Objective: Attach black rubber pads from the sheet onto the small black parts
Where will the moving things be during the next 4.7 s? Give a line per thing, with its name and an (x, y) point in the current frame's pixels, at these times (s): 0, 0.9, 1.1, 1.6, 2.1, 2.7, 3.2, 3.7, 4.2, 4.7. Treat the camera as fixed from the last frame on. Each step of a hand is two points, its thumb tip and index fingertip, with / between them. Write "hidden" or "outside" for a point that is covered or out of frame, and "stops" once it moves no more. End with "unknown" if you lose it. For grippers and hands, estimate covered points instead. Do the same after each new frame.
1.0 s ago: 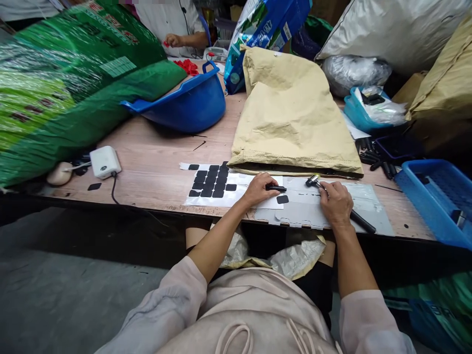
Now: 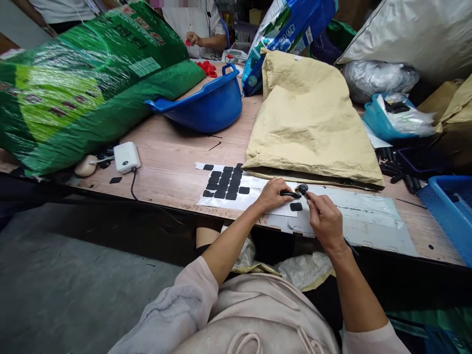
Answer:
small hammer with black handle: (320, 212) (351, 217) (349, 216) (349, 216) (349, 217) (349, 217) (349, 216) (324, 212) (323, 213) (351, 217)
small black part: (290, 194) (291, 197) (299, 241) hidden hidden hidden hidden hidden hidden hidden
small black part: hidden hidden hidden hidden hidden (292, 177) (292, 195) stops
left hand: (293, 198)/(292, 195) (295, 204)/(294, 199) (300, 244)/(300, 239) (278, 264)/(281, 259) (293, 173)/(291, 166) (292, 181)/(292, 178) (292, 200)/(293, 195) stops
right hand: (310, 200)/(304, 192) (331, 198)/(329, 192) (331, 198)/(328, 192) (331, 198)/(327, 192) (330, 198)/(327, 192) (330, 198)/(328, 192) (332, 196)/(328, 191) (311, 202)/(305, 191) (313, 203)/(306, 193) (332, 199)/(327, 192)

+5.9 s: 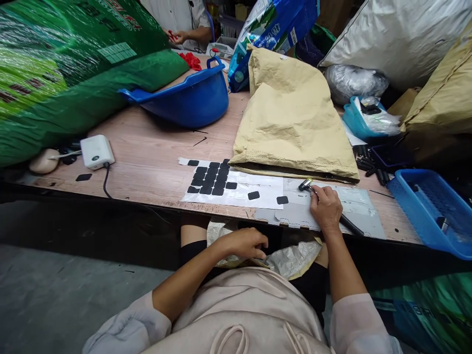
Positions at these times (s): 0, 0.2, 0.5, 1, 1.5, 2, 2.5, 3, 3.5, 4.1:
small hammer with black handle: (330, 208) (329, 208) (329, 208) (330, 208) (326, 205) (298, 206) (303, 209) (333, 211) stops
small black part: hidden hidden hidden (280, 186) (279, 191) (276, 189) (278, 191) (280, 192) (287, 209) hidden
left hand: (263, 256)/(267, 251) (277, 204)/(278, 205) (270, 166)/(271, 161) (280, 188)/(279, 185) (281, 196)/(278, 191) (282, 197)/(275, 193) (281, 196)/(280, 192) (280, 196)/(278, 192) (287, 214)/(287, 212) (264, 252)/(267, 249)
right hand: (313, 192)/(311, 186) (313, 192)/(311, 186) (313, 192)/(311, 186) (313, 192)/(311, 187) (313, 190)/(309, 183) (287, 196)/(282, 187) (294, 197)/(288, 188) (316, 194)/(313, 188) stops

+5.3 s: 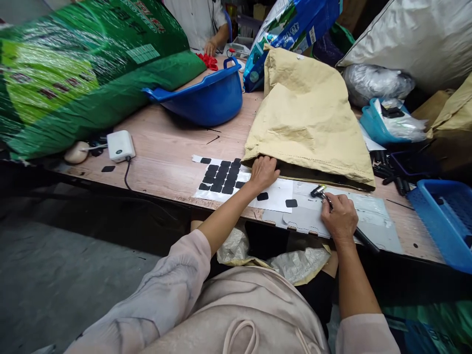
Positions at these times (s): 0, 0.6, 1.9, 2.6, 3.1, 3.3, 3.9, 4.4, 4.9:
small hammer with black handle: (344, 219) (345, 219) (316, 215) (342, 215) (341, 215) stops
left hand: (277, 171)/(275, 169) (291, 201)/(290, 194) (290, 199)/(290, 195) (293, 200)/(293, 198) (271, 252)/(274, 247) (279, 262)/(281, 259) (272, 163)/(268, 159) (289, 193)/(289, 190) (295, 198)/(294, 194)
right hand: (326, 200)/(324, 194) (328, 199)/(325, 193) (307, 203)/(302, 195) (325, 198)/(322, 192) stops

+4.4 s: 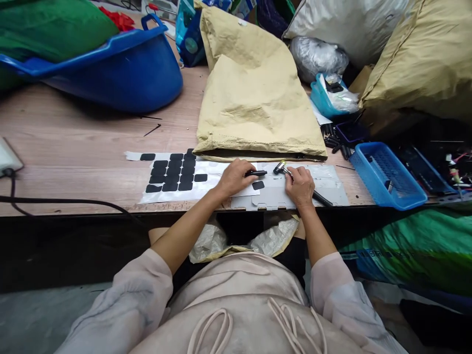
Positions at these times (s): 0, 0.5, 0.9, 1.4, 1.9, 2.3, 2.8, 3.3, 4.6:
small hammer with black handle: (302, 186) (301, 188) (288, 187) (286, 191) (296, 186) (309, 187) stops
small black part: (256, 173) (261, 177) (258, 175) (257, 175) (261, 176) (262, 177) (257, 229) hidden hidden
left hand: (255, 175)/(255, 173) (262, 180)/(261, 175) (261, 179)/(262, 176) (261, 180)/(262, 176) (261, 180)/(262, 176) (263, 179)/(262, 176) (255, 232)/(258, 228) (265, 198)/(267, 199) (257, 178)/(256, 174)
right hand: (288, 175)/(287, 170) (289, 174)/(286, 170) (278, 177)/(273, 172) (275, 179)/(270, 173) (286, 177)/(281, 170) (293, 173)/(291, 170) stops

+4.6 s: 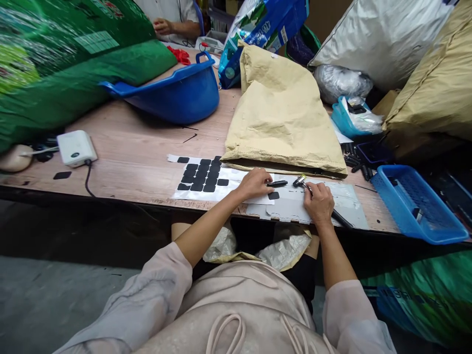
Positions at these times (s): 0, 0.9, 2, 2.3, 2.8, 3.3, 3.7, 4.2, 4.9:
small hammer with black handle: (322, 203) (301, 195) (318, 201) (318, 201) (317, 201) (315, 201) (317, 202) (318, 202) (298, 195)
small black part: (277, 184) (274, 186) (271, 185) (277, 208) hidden hidden hidden hidden hidden
left hand: (272, 189)/(271, 185) (271, 189)/(272, 185) (273, 189)/(271, 185) (277, 214)/(278, 210) (258, 250)/(260, 247) (295, 159)/(299, 155) (304, 166)/(302, 165) (276, 187)/(277, 184) (275, 187)/(273, 184)
right hand: (307, 189)/(305, 184) (289, 186)/(283, 178) (304, 186)/(300, 181) (302, 187)/(300, 182) (302, 187)/(300, 181) (301, 187)/(300, 182) (302, 188)/(300, 183) (302, 187)/(300, 183) (288, 185)/(284, 178)

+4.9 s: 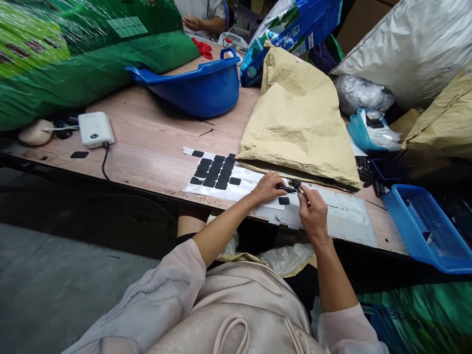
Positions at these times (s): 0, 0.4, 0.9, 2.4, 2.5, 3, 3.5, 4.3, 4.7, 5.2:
small hammer with black handle: (310, 205) (309, 204) (323, 208) (328, 215) (329, 215) (329, 216) (329, 216) (303, 211) (310, 210) (327, 215)
left hand: (286, 193)/(284, 189) (286, 192)/(284, 190) (285, 192)/(284, 189) (282, 166)/(285, 163) (284, 157)/(286, 152) (284, 167)/(282, 163) (282, 195)/(283, 191) stops
right hand: (301, 193)/(297, 184) (299, 193)/(294, 186) (313, 194)/(311, 186) (315, 199)/(313, 193) (315, 199)/(313, 193) (314, 199)/(313, 193) (315, 199)/(314, 193) (297, 198)/(291, 189) (303, 198)/(298, 189) (313, 197)/(310, 192)

